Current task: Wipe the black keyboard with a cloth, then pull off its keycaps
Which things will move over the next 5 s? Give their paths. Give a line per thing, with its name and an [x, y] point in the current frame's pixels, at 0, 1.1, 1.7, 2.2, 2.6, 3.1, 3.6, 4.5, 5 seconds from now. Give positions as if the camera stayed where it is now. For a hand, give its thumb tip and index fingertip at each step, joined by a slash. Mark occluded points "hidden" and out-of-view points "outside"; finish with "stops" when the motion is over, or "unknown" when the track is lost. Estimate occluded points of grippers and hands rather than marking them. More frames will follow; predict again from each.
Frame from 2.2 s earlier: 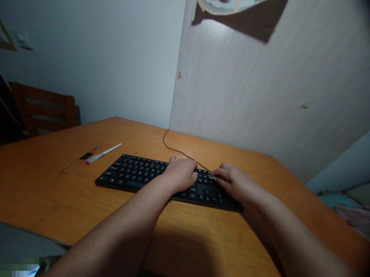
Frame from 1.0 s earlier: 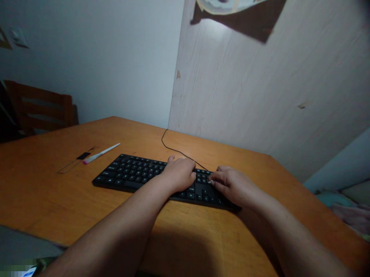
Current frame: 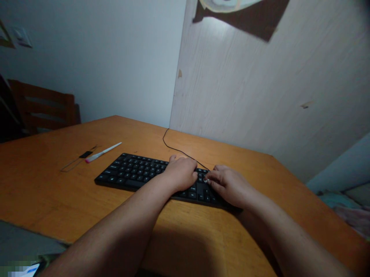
small white cloth: [207, 181] [203, 177] [202, 174] [211, 171] [207, 173] [208, 171] [204, 168] [213, 173] [209, 190]
right hand: [210, 182]/[207, 185] [205, 178]/[203, 179] [205, 177]/[202, 179] [211, 172]/[208, 173] [208, 176]/[207, 179] [209, 170]/[207, 171] [206, 169]/[203, 169] [214, 174]/[212, 176] [214, 193]/[213, 198]

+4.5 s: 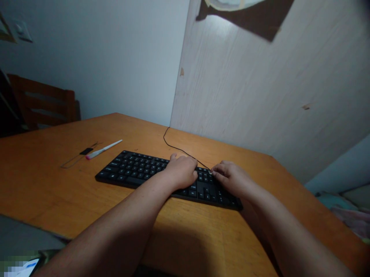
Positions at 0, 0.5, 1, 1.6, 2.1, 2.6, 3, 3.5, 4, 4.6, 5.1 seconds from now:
small white cloth: [213, 172] [208, 189] [215, 191] [214, 183] [203, 183] hidden hidden hidden hidden hidden [209, 185]
right hand: [214, 173]/[212, 174] [213, 192]/[212, 196] [218, 191]/[219, 197] [216, 186]/[217, 190] [206, 184]/[208, 189] [201, 186]/[205, 191] [202, 188]/[204, 193] [202, 192]/[204, 198] [203, 196]/[206, 201] [201, 195]/[205, 202] [212, 188]/[209, 187]

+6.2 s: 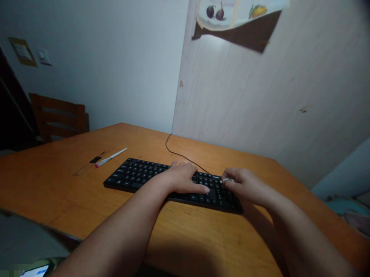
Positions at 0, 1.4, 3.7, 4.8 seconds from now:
black keyboard: [174, 184] [188, 191] [194, 196] [194, 196]
small white cloth: [227, 181] hidden hidden [205, 180]
left hand: [209, 191]/[198, 177] [215, 222]/[217, 181] [177, 146]/[174, 154] [149, 150]/[153, 160]
right hand: [226, 182]/[224, 184] [239, 178]/[240, 182] unknown

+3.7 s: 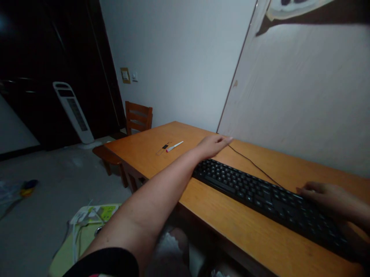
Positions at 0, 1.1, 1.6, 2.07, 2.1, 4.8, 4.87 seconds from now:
left hand: [235, 141]/[228, 148] [204, 143]/[204, 152] [206, 147]/[203, 154] [206, 148]/[202, 155] [206, 148]/[203, 155] [209, 149]/[203, 156] [209, 148]/[203, 156]

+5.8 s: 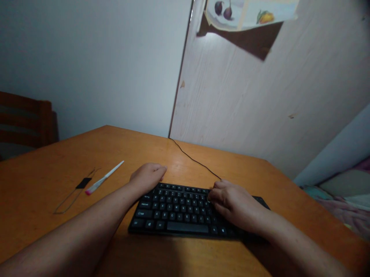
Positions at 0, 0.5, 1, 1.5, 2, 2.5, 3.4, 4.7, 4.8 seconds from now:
right hand: [217, 202]/[215, 206] [215, 201]/[215, 206] [213, 198]/[212, 203] [210, 199]/[208, 204] [209, 200]/[206, 204] [205, 196]/[203, 198] [204, 199]/[200, 201] unknown

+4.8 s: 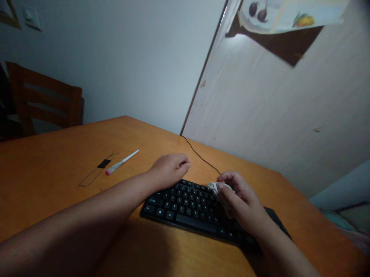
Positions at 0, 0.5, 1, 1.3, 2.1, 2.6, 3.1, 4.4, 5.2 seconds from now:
small white cloth: [220, 189] [213, 192] [209, 189] [207, 202] [207, 197] [213, 199] [213, 205] [212, 214] [207, 212]
left hand: [190, 166]/[188, 169] [212, 192]/[203, 197] [208, 182]/[200, 194] [188, 159]/[180, 168] [182, 158]/[178, 166] stops
right hand: [220, 184]/[219, 183] [219, 190]/[214, 191] [217, 194]/[211, 195] [212, 200]/[210, 204] [210, 199]/[207, 201] [213, 202]/[210, 204] [213, 208]/[209, 210] [212, 215]/[207, 217] [207, 212]/[204, 216]

